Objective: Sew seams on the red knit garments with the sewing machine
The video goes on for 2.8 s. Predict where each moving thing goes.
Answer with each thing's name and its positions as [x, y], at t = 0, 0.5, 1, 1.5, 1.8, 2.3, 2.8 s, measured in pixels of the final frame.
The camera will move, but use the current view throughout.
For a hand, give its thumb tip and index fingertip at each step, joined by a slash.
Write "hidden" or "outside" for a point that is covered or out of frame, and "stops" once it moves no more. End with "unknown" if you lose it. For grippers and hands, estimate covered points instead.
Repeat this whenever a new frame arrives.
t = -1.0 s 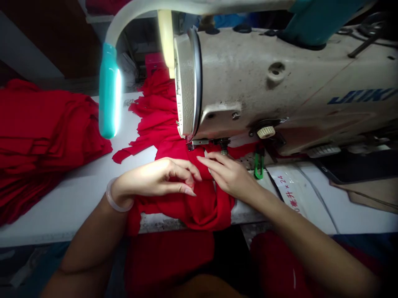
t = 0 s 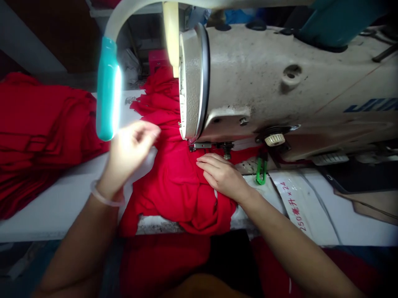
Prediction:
red knit garment: [180, 189] [190, 190] stops
right hand: [204, 168]/[194, 166] [198, 176]/[195, 160] [197, 176]/[196, 155] [195, 179]/[197, 154] stops

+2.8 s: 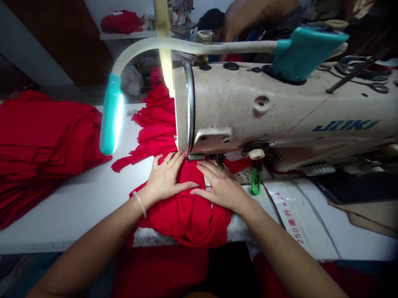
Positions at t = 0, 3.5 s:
right hand: [193, 190]/[195, 165] [269, 210]/[259, 202]

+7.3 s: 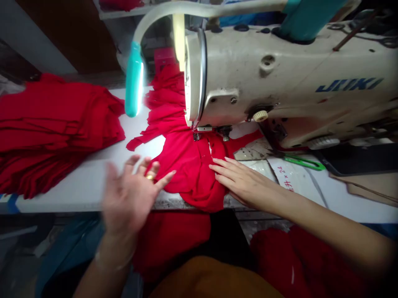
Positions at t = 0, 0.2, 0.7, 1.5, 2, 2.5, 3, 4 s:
red knit garment: [190, 166] [191, 168] [192, 172] [194, 176] [194, 176] [191, 168] stops
left hand: [134, 156]/[150, 157] [170, 163]/[161, 157] [186, 171]/[173, 161] [176, 172]/[179, 161] [184, 176]/[177, 163] [177, 174]/[174, 168] [178, 182]/[178, 174] [188, 181]/[176, 181]
right hand: [226, 182]/[215, 179] [227, 189]/[221, 190] [221, 209]/[222, 215] [206, 217]/[207, 219] [208, 224]/[208, 220] [199, 197]/[193, 189] [191, 199]/[188, 190] [210, 225]/[209, 203]

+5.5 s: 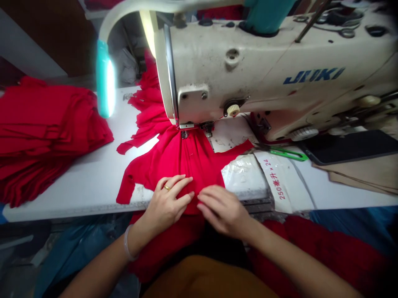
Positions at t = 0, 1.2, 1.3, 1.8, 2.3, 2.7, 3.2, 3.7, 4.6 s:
red knit garment: [182, 166] [179, 155] [178, 155] [175, 149] [184, 149] [183, 154] [183, 151] [180, 150] [159, 137]
left hand: [187, 197]/[194, 195] [177, 161]/[186, 160] [176, 158]/[184, 156] [172, 141]/[180, 139] [173, 151]/[174, 150] [179, 154]/[185, 145] [177, 151]/[184, 148] [175, 146]/[183, 143] [163, 134]/[161, 133]
right hand: [199, 204]/[190, 195] [190, 153]/[184, 146] [190, 160]/[184, 153] [185, 152]/[182, 146] [203, 140]/[202, 145] [194, 151]/[189, 139] [215, 151]/[209, 146] unknown

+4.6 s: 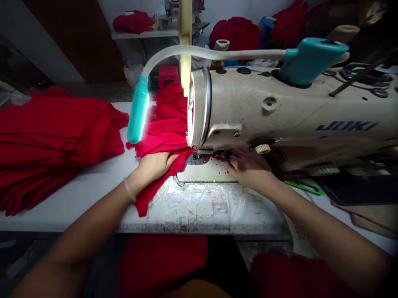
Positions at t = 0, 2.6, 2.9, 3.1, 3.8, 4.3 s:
red knit garment: [171, 153] hidden [159, 172] [163, 182] [160, 186] [151, 172]
green thread snips: [300, 186] hidden [240, 171] [208, 200] [194, 195] [190, 203]

